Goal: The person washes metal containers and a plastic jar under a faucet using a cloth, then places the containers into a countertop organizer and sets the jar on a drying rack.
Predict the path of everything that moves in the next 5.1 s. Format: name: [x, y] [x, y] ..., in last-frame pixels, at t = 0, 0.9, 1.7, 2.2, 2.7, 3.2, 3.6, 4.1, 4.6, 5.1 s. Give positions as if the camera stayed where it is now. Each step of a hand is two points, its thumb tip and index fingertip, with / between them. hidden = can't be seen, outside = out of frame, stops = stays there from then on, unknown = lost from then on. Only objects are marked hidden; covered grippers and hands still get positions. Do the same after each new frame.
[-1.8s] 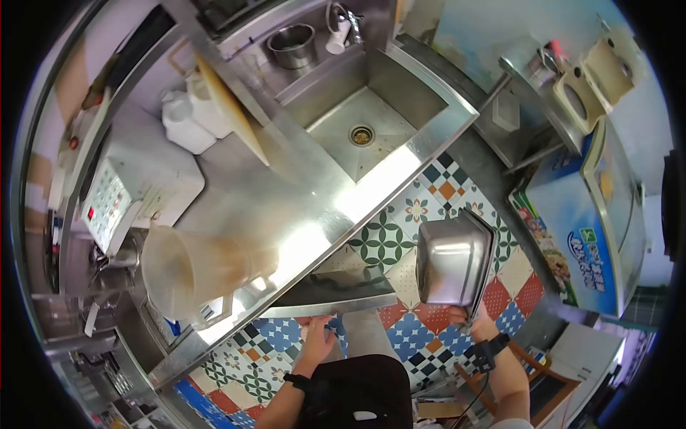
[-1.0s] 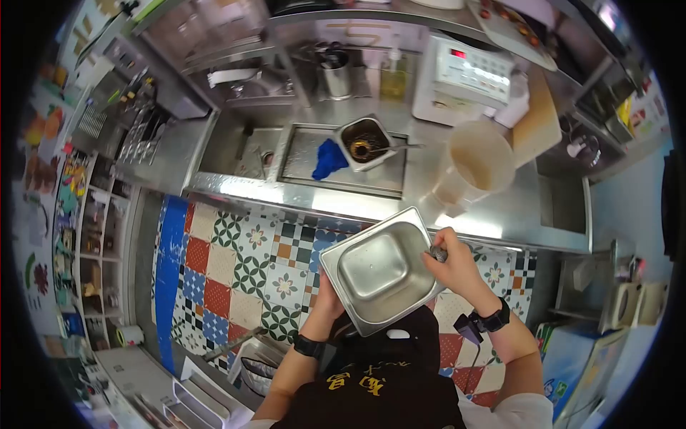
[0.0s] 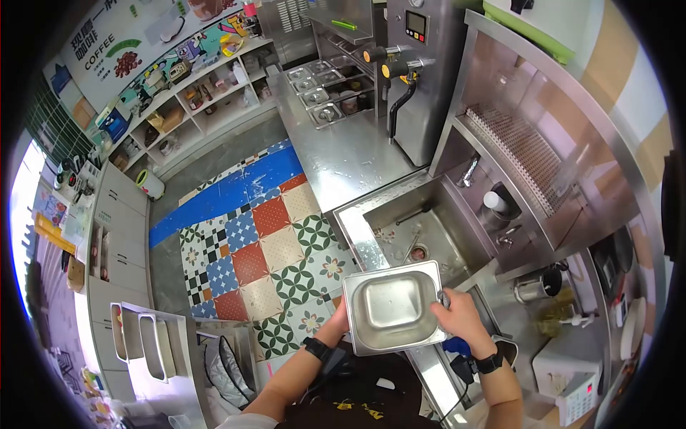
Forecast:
square steel container: [394, 307] [430, 223] [412, 197] [441, 220] [446, 200] [429, 222] [445, 217] [442, 184] [457, 217] [466, 207]
square steel container: hidden [344, 179] [346, 146] stops
gray dishcloth: [443, 299] [454, 219] [436, 190] [444, 204] [450, 217] [455, 227] [468, 228] [463, 195] hidden hidden
left hand: [347, 283]/[371, 285] [322, 161]/[332, 166] [374, 169]/[388, 191] unknown
right hand: [435, 304]/[443, 302] [449, 218]/[457, 212] [424, 191]/[432, 182] [462, 215]/[472, 199] [462, 198]/[469, 182] [449, 223]/[454, 220] [465, 222]/[475, 221] [462, 193]/[466, 191] [466, 224]/[470, 222] [459, 218]/[460, 222]

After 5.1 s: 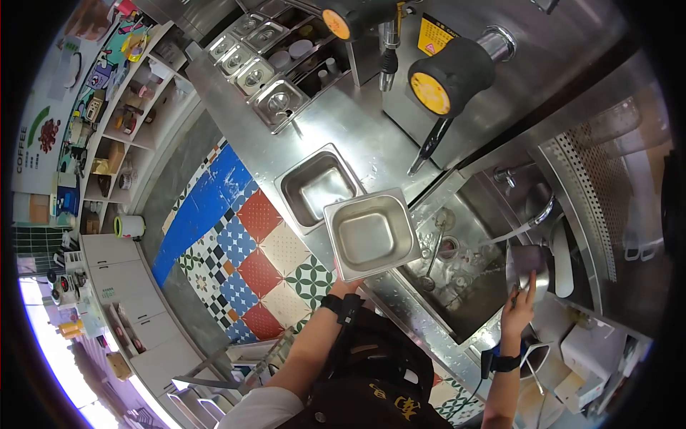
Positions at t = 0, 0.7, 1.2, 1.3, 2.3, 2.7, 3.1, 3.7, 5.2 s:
square steel container: [527, 270] [494, 250] [507, 263] [514, 263] [488, 234] [495, 235] [484, 235] [481, 253] [490, 262]
gray dishcloth: hidden [515, 273] hidden hidden [508, 242] [505, 250] [494, 253] [505, 249] [518, 248]
right hand: [518, 290]/[519, 296] [524, 254]/[520, 254] [539, 273]/[546, 273] [529, 269]/[540, 265] [500, 241]/[503, 236] [499, 247]/[502, 241] [502, 238]/[499, 236] [507, 248]/[502, 242] [511, 255]/[513, 250]

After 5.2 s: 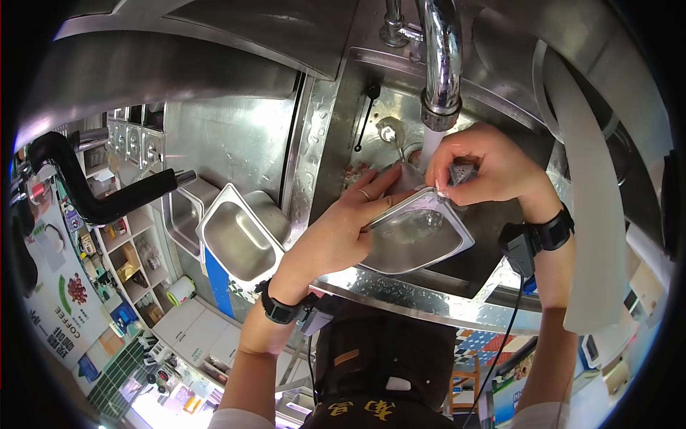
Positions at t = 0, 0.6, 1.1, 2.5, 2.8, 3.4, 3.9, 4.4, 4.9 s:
square steel container: [413, 223] [417, 233] [414, 219] [403, 215] [382, 212] [380, 220] [366, 223] [352, 225] [360, 228]
gray dishcloth: [461, 174] [411, 161] [426, 162] [425, 172] [463, 165] [470, 195] [478, 202] [465, 197] [439, 204]
left hand: [356, 227]/[408, 191] [362, 236]/[412, 199] [352, 227]/[399, 180] [344, 235]/[368, 189] [330, 239]/[331, 195] [337, 248]/[333, 201] [314, 259]/[307, 215] [293, 256]/[294, 221] [303, 250]/[327, 211]
right hand: [449, 196]/[449, 185] [414, 139]/[399, 125] [435, 180]/[422, 165] [411, 194]/[409, 173] [449, 186]/[445, 174] [467, 190]/[464, 179] [463, 209]/[456, 191] [455, 212]/[450, 205] [433, 224]/[428, 219]

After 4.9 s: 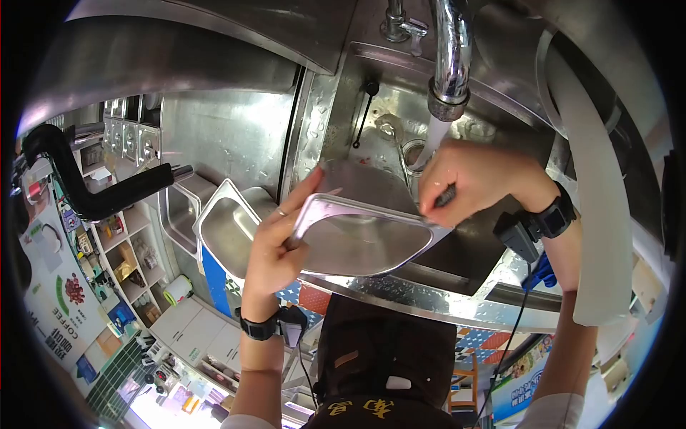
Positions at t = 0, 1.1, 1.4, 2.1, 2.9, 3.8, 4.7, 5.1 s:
square steel container: [362, 223] [350, 186] [367, 172] [427, 167] [430, 201] [468, 184] [456, 175] [448, 181]
gray dishcloth: [443, 198] [448, 208] [457, 234] hidden hidden [511, 273] [440, 149] [435, 150]
left hand: [304, 246]/[329, 206] [308, 231]/[300, 182] [325, 219]/[312, 167] [415, 215]/[378, 176] [418, 234]/[429, 219] [461, 188]/[454, 183] [437, 178]/[422, 157] [425, 177]/[413, 157]
right hand: [436, 219]/[431, 213] [437, 208]/[433, 204] [459, 212]/[454, 210] [431, 243]/[431, 244] [479, 214]/[479, 210] [491, 292]/[510, 270] [421, 179]/[420, 176] [425, 188]/[426, 178]

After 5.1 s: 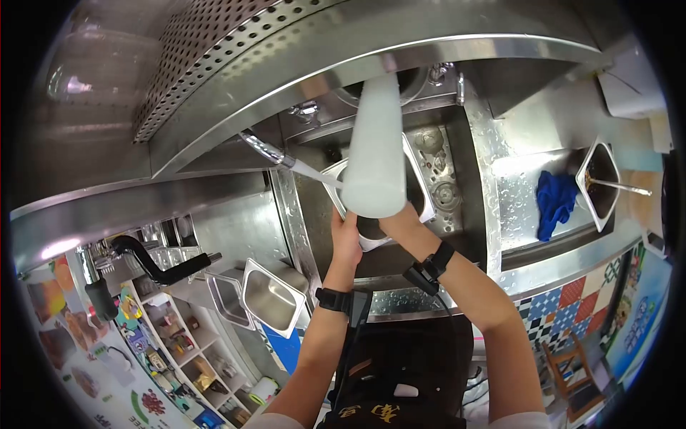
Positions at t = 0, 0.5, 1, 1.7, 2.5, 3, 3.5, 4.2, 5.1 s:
square steel container: [379, 193] [370, 204] [359, 217] [314, 264] [269, 297] [245, 376] [196, 376] [146, 233] [172, 185]
gray dishcloth: [377, 177] [376, 180] [361, 173] [310, 139] [344, 225] [342, 323] [224, 395] [150, 234] [182, 184]
left hand: [353, 199]/[349, 191] [348, 213]/[339, 200] [344, 239]/[321, 216] [302, 304]/[267, 292] [275, 343]/[253, 330] [253, 403]/[237, 385] [226, 421]/[209, 412] [206, 374]/[210, 372] [189, 344]/[193, 343]
right hand: [379, 208]/[377, 200] [369, 204]/[373, 196] [371, 189]/[365, 182] [316, 125]/[309, 118] [361, 211]/[349, 194] [344, 320]/[337, 315] [200, 383]/[204, 385] [140, 227]/[144, 225] [175, 180]/[177, 172]

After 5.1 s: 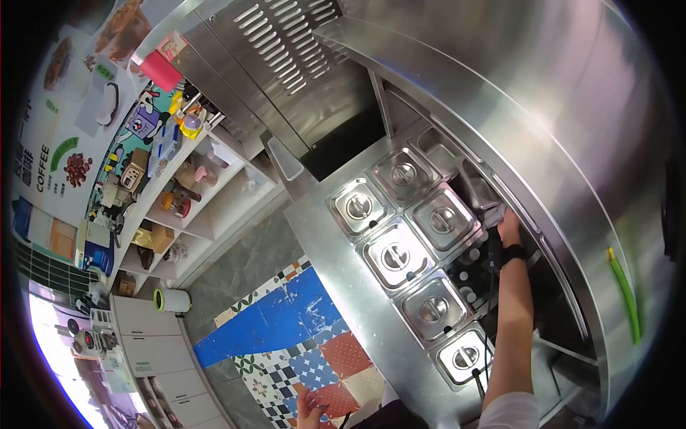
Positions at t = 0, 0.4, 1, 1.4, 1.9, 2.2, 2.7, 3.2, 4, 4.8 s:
square steel container: outside outside outside outside outside outside outside outside [387, 355] [422, 83]
square steel container: outside outside outside outside outside outside outside outside [272, 419] [235, 370]
gray dishcloth: [494, 217] [492, 232] outside hidden outside hidden hidden outside [398, 416] [383, 88]
left hand: [320, 406]/[308, 392] [321, 409]/[310, 394] outside outside outside outside outside outside outside [236, 399]/[236, 392]
right hand: [500, 207]/[505, 202] [502, 216]/[501, 213] outside unknown

